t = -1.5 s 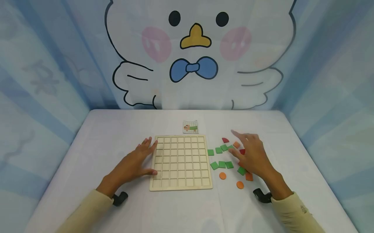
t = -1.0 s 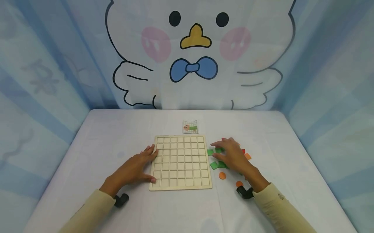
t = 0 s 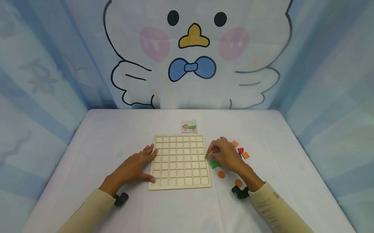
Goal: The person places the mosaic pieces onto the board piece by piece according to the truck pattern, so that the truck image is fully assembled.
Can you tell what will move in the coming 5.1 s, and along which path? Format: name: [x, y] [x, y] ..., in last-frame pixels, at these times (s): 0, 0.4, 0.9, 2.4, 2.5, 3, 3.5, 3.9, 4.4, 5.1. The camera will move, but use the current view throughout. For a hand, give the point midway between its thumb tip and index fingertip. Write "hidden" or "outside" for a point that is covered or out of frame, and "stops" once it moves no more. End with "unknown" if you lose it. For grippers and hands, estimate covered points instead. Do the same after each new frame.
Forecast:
green square tile: [207, 155] [202, 165] stops
green square tile: hidden hidden hidden [215, 151] [213, 151] [204, 156] stops
right hand: [209, 155] [203, 163] [202, 163] [215, 150] [214, 150] [205, 155] [202, 155] [202, 156] [202, 157] [206, 155]

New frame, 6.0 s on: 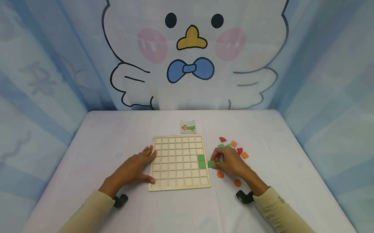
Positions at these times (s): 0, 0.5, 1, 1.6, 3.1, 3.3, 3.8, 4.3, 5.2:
green square tile: [211, 164] [205, 162] [194, 165] stops
green square tile: hidden hidden hidden hidden [209, 158] [205, 157] [194, 158] stops
right hand: [212, 163] [208, 160] [196, 163] [198, 163] [211, 157] [206, 155] [195, 156] [195, 156] [223, 145]

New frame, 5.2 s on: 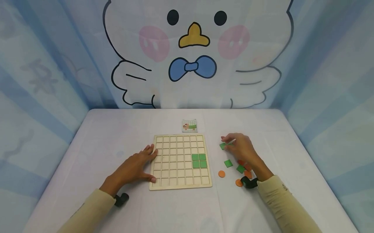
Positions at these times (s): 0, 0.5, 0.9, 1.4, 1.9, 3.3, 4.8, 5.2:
green square tile: [223, 146] [221, 148] [214, 151] [198, 160] [188, 164] stops
green square tile: [228, 164] [228, 164] [228, 164] [228, 164] [228, 164] [228, 163] [182, 163] [181, 165]
right hand: [224, 144] [222, 147] [216, 149] [200, 157] [190, 162] [228, 162] [185, 160] [183, 163]

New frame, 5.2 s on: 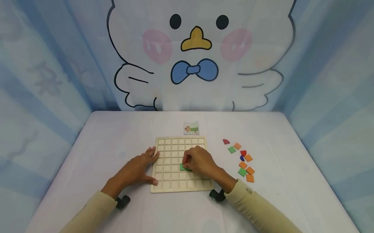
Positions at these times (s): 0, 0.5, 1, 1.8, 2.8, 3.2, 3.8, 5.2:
green square tile: [232, 150] hidden hidden [226, 153] [189, 159] stops
green square tile: [243, 172] [243, 172] [243, 172] [243, 172] [243, 172] [243, 172] [243, 172] [231, 171]
right hand: [185, 165] [206, 152] [229, 147] [227, 151] [191, 157] [192, 158] [220, 153] [232, 169]

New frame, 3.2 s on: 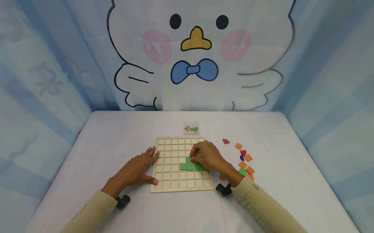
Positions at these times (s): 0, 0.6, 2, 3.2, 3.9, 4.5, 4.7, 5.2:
green square tile: [243, 172] [243, 172] [231, 171] [182, 161] stops
right hand: [192, 158] [220, 152] [232, 168] [183, 158] [182, 163] [189, 157] [199, 151] [230, 144]

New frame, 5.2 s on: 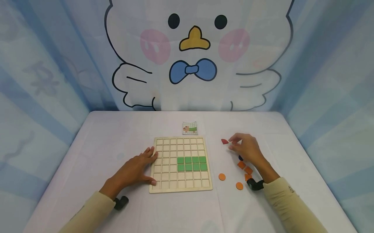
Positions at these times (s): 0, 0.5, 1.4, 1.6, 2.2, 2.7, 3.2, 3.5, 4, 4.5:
orange square tile: [236, 146] [236, 146] [186, 161] [176, 165] [172, 168] stops
right hand: [229, 144] [237, 146] [187, 160] [178, 163] [175, 166] [203, 156] [235, 156] [245, 159] stops

